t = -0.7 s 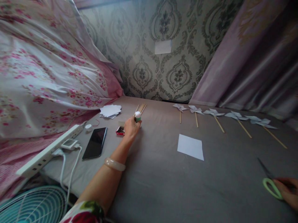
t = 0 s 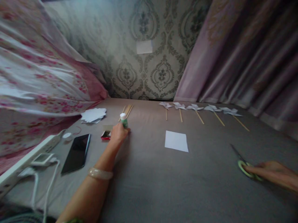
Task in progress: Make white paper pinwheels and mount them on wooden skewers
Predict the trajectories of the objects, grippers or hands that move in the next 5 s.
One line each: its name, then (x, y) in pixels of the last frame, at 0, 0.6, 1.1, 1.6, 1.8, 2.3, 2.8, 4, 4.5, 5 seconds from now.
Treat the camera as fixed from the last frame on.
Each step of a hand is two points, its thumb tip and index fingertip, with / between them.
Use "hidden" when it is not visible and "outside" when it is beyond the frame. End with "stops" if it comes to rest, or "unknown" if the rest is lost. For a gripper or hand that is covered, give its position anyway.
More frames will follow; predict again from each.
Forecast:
white paper square: (176, 141) (179, 140) (185, 141) (179, 112) (192, 120) (201, 126) (186, 113) (189, 115) stops
scissors with light green handles: hidden (216, 134) (202, 136) (197, 144) (210, 139) (217, 142) (196, 151) (193, 153) stops
left hand: (129, 130)/(125, 130) (172, 139)/(166, 139) (176, 139)/(173, 139) (176, 119)/(170, 122) (186, 126)/(180, 129) (199, 141)/(195, 140) (189, 126)/(182, 129) (191, 129)/(188, 128) stops

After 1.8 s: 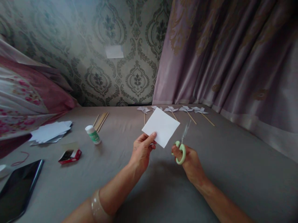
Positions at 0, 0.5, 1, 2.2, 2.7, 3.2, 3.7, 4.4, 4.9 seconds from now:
white paper square: (161, 127) (170, 132) (154, 120) (157, 121) (157, 121) (157, 122) (161, 125) stops
scissors with light green handles: (182, 143) (189, 144) (170, 159) (169, 160) (169, 159) (169, 159) (170, 158) stops
left hand: (157, 133)/(154, 136) (171, 147)/(169, 146) (160, 133)/(155, 137) (162, 136)/(160, 135) (162, 135)/(160, 136) (163, 136)/(160, 137) (166, 138)/(164, 140) stops
right hand: (171, 146)/(176, 156) (175, 145)/(178, 152) (169, 164)/(171, 174) (161, 168)/(174, 175) (160, 167)/(174, 175) (159, 166)/(172, 174) (161, 165)/(173, 173) stops

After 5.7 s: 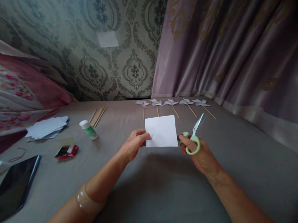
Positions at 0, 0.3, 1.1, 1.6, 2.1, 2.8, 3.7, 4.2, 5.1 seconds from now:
white paper square: (161, 131) (164, 133) (155, 119) (154, 118) (154, 118) (153, 117) (157, 120) (156, 121) (163, 131)
scissors with light green handles: (193, 135) (191, 135) (179, 139) (166, 155) (166, 154) (166, 152) (168, 151) (168, 150) (190, 136)
left hand: (153, 139)/(156, 137) (155, 135)/(156, 136) (160, 135)/(157, 132) (159, 133)/(156, 129) (159, 133)/(157, 130) (159, 132)/(156, 128) (164, 136)/(161, 134) (163, 136)/(161, 135) (152, 133)/(151, 135)
right hand: (180, 137)/(182, 144) (177, 141)/(179, 145) (169, 143)/(174, 154) (158, 160)/(169, 169) (157, 162)/(171, 171) (156, 160)/(169, 169) (158, 157)/(171, 166) (159, 156)/(172, 166) (178, 137)/(178, 147)

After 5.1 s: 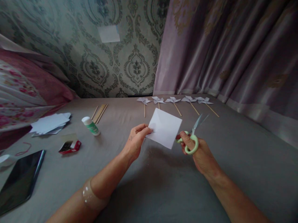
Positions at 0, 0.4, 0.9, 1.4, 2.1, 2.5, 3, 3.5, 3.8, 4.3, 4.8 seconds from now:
white paper square: (164, 128) (171, 127) (171, 124) (157, 110) (158, 113) (158, 113) (156, 113) (155, 115) (161, 116) stops
scissors with light green handles: (193, 134) (197, 134) (198, 136) (168, 151) (168, 152) (168, 151) (167, 151) (167, 149) stops
left hand: (154, 130)/(153, 132) (159, 129)/(161, 129) (170, 139)/(169, 134) (159, 126)/(156, 125) (162, 129)/(159, 127) (161, 129)/(158, 127) (160, 128)/(158, 126) (161, 129)/(158, 126) (164, 131)/(162, 129) (165, 132)/(163, 129) (165, 132)/(164, 131)
right hand: (180, 134)/(180, 144) (180, 136)/(182, 140) (180, 135)/(181, 141) (165, 156)/(169, 166) (160, 159)/(171, 167) (158, 159)/(172, 166) (157, 155)/(171, 165) stops

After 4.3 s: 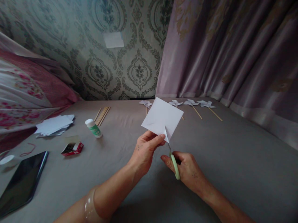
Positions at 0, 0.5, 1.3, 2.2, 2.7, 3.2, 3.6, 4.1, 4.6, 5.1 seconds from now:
white paper square: (162, 119) (164, 120) (165, 120) (172, 135) (173, 128) (157, 116) (159, 118) (159, 117) (158, 117) (161, 119)
scissors with light green handles: (171, 153) (171, 153) (171, 153) (201, 138) (203, 142) (172, 156) (171, 159) (171, 157) (171, 155) (171, 154)
left hand: (167, 136)/(166, 133) (168, 136)/(166, 135) (168, 137)/(166, 135) (161, 135)/(162, 137) (173, 144)/(172, 140) (160, 130)/(157, 127) (162, 132)/(159, 129) (162, 132)/(160, 128) (161, 131)/(159, 127) (165, 133)/(162, 130)
right hand: (160, 157)/(172, 168) (160, 158)/(172, 168) (160, 158)/(171, 168) (184, 142)/(189, 151) (182, 139)/(183, 147) (165, 157)/(170, 168) (163, 161)/(173, 172) (160, 163)/(174, 172) (159, 161)/(173, 171) (160, 161)/(173, 169)

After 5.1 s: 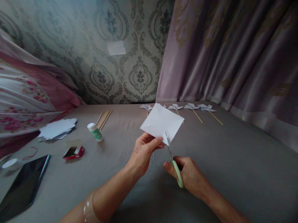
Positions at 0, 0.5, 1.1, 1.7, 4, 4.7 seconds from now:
white paper square: (162, 123) (164, 123) (166, 125) (166, 126) (157, 148) (157, 148)
green and white glue stick: (95, 133) (95, 133) (95, 133) (95, 133) (95, 133) (151, 121)
scissors with light green handles: (172, 159) (173, 158) (174, 157) (174, 158) (222, 217) (222, 217)
right hand: (161, 165)/(174, 174) (163, 162)/(176, 173) (163, 161)/(177, 172) (164, 161)/(178, 172) (109, 143)/(108, 137) (144, 129)/(145, 125)

